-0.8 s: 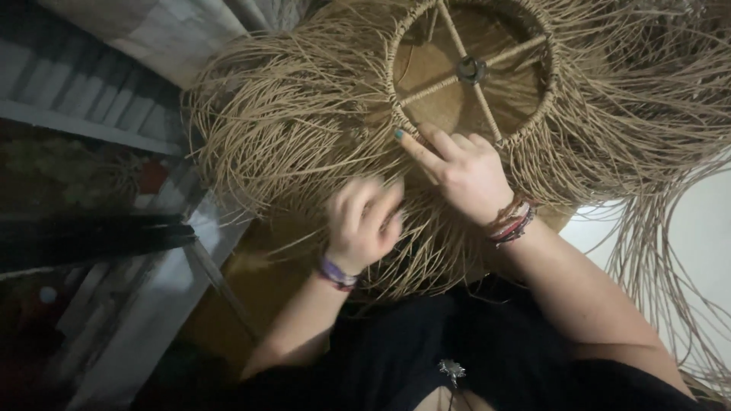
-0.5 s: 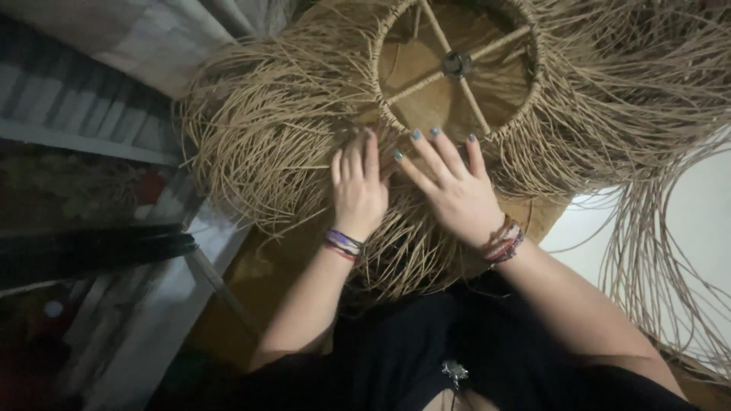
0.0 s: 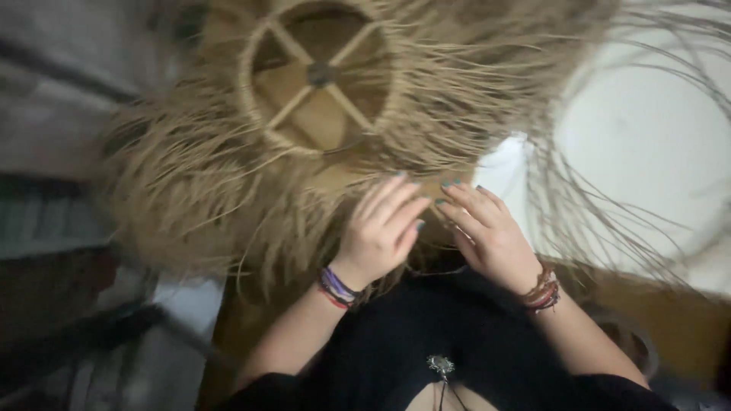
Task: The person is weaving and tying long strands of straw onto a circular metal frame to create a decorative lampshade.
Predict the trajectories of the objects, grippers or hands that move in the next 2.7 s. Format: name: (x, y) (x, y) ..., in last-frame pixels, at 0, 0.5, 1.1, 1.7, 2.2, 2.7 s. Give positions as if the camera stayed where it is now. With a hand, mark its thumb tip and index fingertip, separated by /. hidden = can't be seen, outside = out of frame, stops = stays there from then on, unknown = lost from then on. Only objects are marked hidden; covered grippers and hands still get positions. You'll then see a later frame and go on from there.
long thin straw strand: hidden hidden (625, 190) (636, 184) (582, 184) (613, 191)
left hand: (422, 222)/(431, 199) (558, 191)/(567, 183) (596, 199)/(598, 192) (574, 90)/(592, 92) (593, 132)/(605, 135) (566, 176)/(557, 171)
right hand: (450, 229)/(439, 207) (588, 234)/(585, 217) (627, 192)/(612, 183) (688, 230)/(676, 233) (602, 188)/(589, 185) (678, 203)/(680, 189)

